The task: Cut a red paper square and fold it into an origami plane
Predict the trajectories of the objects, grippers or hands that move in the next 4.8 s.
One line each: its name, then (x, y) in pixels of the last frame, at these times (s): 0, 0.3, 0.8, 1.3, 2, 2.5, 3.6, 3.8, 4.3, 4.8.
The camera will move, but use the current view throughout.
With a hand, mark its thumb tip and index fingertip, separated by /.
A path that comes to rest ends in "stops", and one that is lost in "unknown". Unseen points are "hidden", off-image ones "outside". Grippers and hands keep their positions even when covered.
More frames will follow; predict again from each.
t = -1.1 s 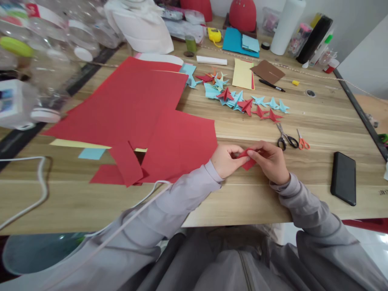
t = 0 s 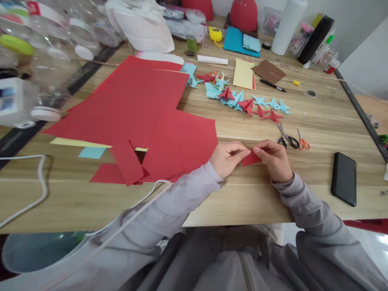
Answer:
small red paper square: (251, 158) (251, 157) (252, 152) (250, 149) (251, 143) (250, 143) (250, 146) (247, 150) (244, 151) (246, 156)
left hand: (252, 151)/(250, 157) (253, 154)/(247, 154) (252, 153)/(247, 152) (247, 150)/(248, 153) (241, 144)/(241, 136) (253, 148)/(247, 152) (255, 152)/(248, 156) (255, 154)/(245, 156) (245, 141)/(240, 152) (251, 148)/(241, 155)
right hand: (253, 149)/(254, 151) (254, 147)/(254, 152) (251, 153)/(251, 151) (254, 149)/(254, 148) (254, 145)/(258, 134) (250, 151)/(257, 136) (247, 156)/(251, 155) (244, 158)/(249, 159) (244, 159)/(249, 160) (250, 147)/(254, 159)

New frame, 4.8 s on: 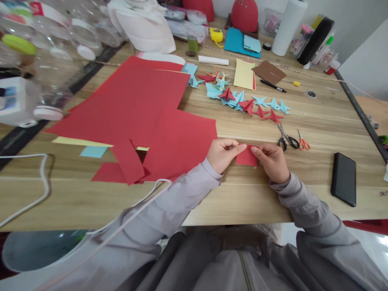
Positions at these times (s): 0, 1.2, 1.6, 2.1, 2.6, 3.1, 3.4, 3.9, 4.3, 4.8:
small red paper square: (246, 156) (243, 150) (248, 151) (249, 156) (255, 155) (247, 150) (247, 149) (251, 144) (249, 143) (245, 146)
left hand: (252, 147)/(242, 155) (251, 147)/(240, 147) (252, 150)/(243, 145) (250, 148)/(243, 145) (251, 145)/(248, 143) (246, 141)/(242, 142) (245, 139)/(241, 140) (250, 152)/(244, 134) (254, 158)/(252, 136) (253, 156)/(246, 139)
right hand: (250, 147)/(255, 159) (244, 160)/(246, 160) (252, 147)/(254, 152) (248, 151)/(250, 156) (258, 141)/(259, 156) (247, 153)/(247, 154) (249, 150)/(249, 157) (256, 143)/(253, 151) (255, 144)/(252, 152) (258, 143)/(255, 152)

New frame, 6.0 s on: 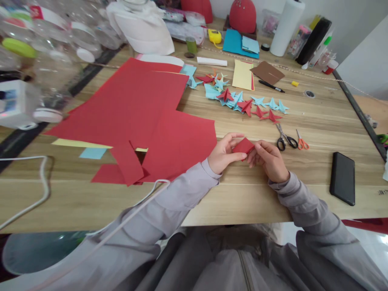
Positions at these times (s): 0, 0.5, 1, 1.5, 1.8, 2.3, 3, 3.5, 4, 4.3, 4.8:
small red paper square: (243, 148) (242, 150) (248, 143) (248, 142) (248, 144) (248, 143) (249, 144) (250, 145) stops
left hand: (248, 156)/(244, 137) (251, 161)/(247, 140) (247, 149)/(236, 137) (245, 150)/(242, 139) (246, 150)/(245, 144) (245, 150)/(245, 144) (245, 152)/(246, 145) (248, 155)/(249, 147) (250, 156)/(247, 150) (249, 157)/(238, 152) (251, 158)/(239, 151)
right hand: (255, 144)/(252, 153) (250, 154)/(248, 150) (253, 150)/(250, 146) (252, 150)/(248, 150) (251, 152)/(246, 143) (249, 152)/(247, 148) (250, 148)/(254, 147) (251, 145)/(257, 145) stops

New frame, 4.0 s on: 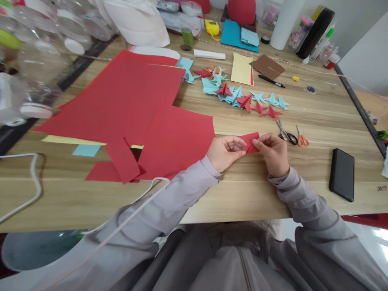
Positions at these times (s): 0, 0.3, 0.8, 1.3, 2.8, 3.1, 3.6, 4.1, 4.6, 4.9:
left hand: (249, 152)/(246, 147) (248, 154)/(237, 149) (250, 155)/(238, 148) (249, 157)/(238, 146) (258, 157)/(251, 158) (257, 156)/(251, 160) (253, 161)/(251, 156) (254, 157)/(249, 157) stops

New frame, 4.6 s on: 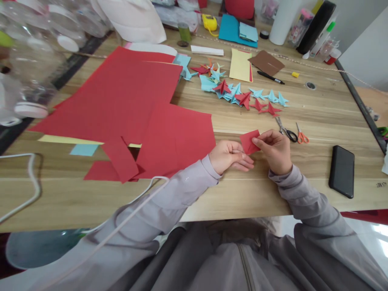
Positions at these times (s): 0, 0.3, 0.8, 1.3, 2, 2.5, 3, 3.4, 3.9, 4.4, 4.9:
small red paper square: (250, 142) (252, 141) (246, 146) (244, 147) (248, 144) (246, 146) (248, 147) (253, 143) (247, 143) (248, 149) (246, 151)
left hand: (251, 157)/(244, 157) (251, 157)/(247, 155) (256, 152)/(251, 155) (258, 153)/(252, 158) (254, 155)/(252, 154) (254, 154)/(249, 158) (257, 156)/(245, 161) (255, 152)/(244, 156) (249, 145)/(239, 142) (250, 144)/(242, 150) (248, 138)/(241, 148)
right hand: (251, 139)/(259, 140) (253, 138)/(260, 139) (252, 137)/(255, 141) (246, 144)/(254, 155) (247, 143)/(257, 152) (250, 139)/(252, 154) (249, 141)/(248, 154) (256, 133)/(255, 150) (242, 150)/(243, 154) (240, 157)/(243, 161) (239, 158)/(242, 163)

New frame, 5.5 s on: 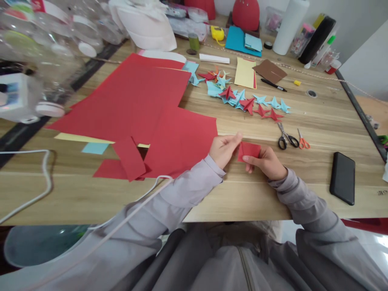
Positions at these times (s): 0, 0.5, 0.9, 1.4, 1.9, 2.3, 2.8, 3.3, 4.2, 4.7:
small red paper square: (249, 152) (249, 151) (246, 141) (246, 144) (246, 145) (246, 144) (248, 149) (246, 150) (244, 151) (245, 152)
left hand: (248, 136)/(242, 151) (249, 137)/(245, 152) (248, 139)/(242, 143) (250, 141)/(247, 141) (251, 141)/(247, 143) (250, 140)/(247, 143) (254, 145)/(248, 150) (247, 137)/(247, 146) (252, 144)/(246, 151) (253, 146)/(248, 151)
right hand: (242, 160)/(245, 163) (242, 159)/(243, 159) (262, 137)/(253, 141) (253, 146)/(254, 132) (253, 147)/(253, 135) (254, 147)/(252, 134) (249, 149)/(249, 146) (251, 149)/(246, 146) (245, 153)/(246, 151) (244, 154)/(248, 155)

